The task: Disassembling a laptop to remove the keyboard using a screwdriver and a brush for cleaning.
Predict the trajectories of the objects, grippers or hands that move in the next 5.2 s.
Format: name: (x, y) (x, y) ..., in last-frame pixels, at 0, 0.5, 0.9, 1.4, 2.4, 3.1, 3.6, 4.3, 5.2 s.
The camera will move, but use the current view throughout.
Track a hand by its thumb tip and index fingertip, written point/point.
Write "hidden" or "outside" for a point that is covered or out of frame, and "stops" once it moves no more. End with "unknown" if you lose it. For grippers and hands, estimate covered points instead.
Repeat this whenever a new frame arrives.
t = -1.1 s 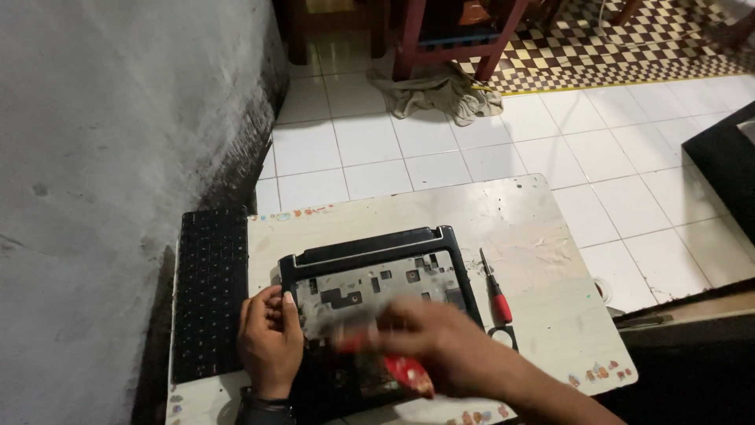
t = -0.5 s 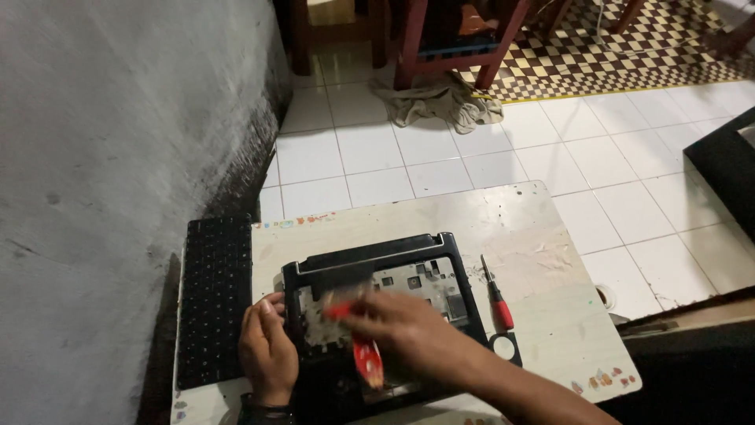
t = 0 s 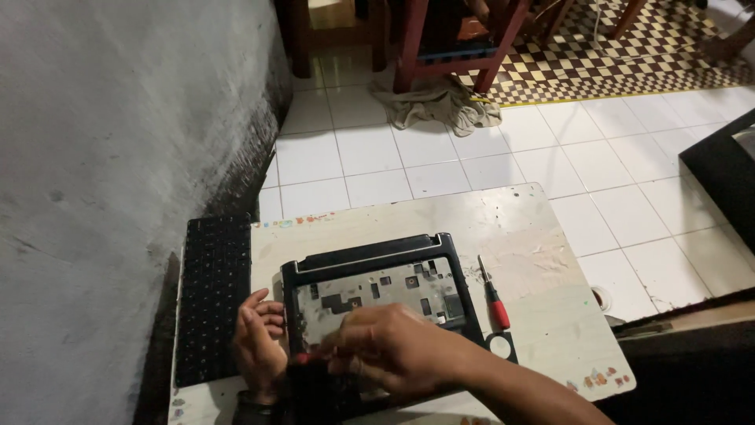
red-handled paintbrush: (319, 359) (318, 327) (318, 336) (372, 319) (447, 303) (462, 319) (417, 292) (349, 287) (326, 338)
right hand: (341, 362)/(320, 344) (337, 337)/(311, 332) (328, 357)/(303, 331) (383, 317)/(380, 336) (454, 320)/(433, 284) (460, 336)/(457, 322) (426, 337)/(400, 278) (358, 337)/(333, 288) (345, 355)/(304, 331)

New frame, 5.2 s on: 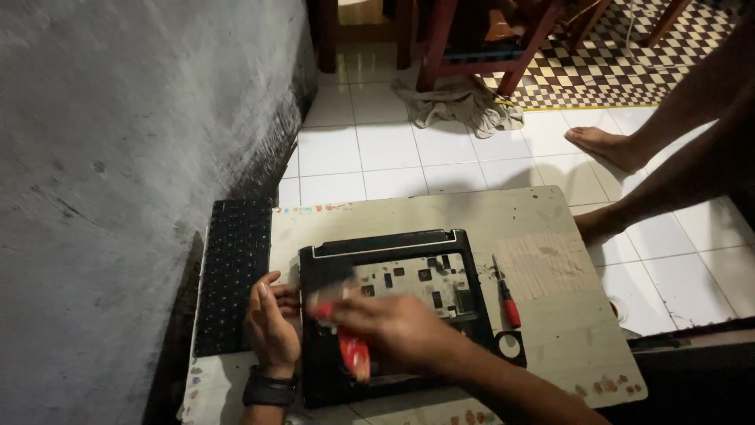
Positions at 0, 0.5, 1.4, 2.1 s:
red-handled paintbrush: (340, 319) (354, 390) (366, 350) (366, 351)
right hand: (357, 337)/(319, 309) (379, 395)/(336, 372) (376, 385)/(353, 351) (374, 380)/(356, 357)

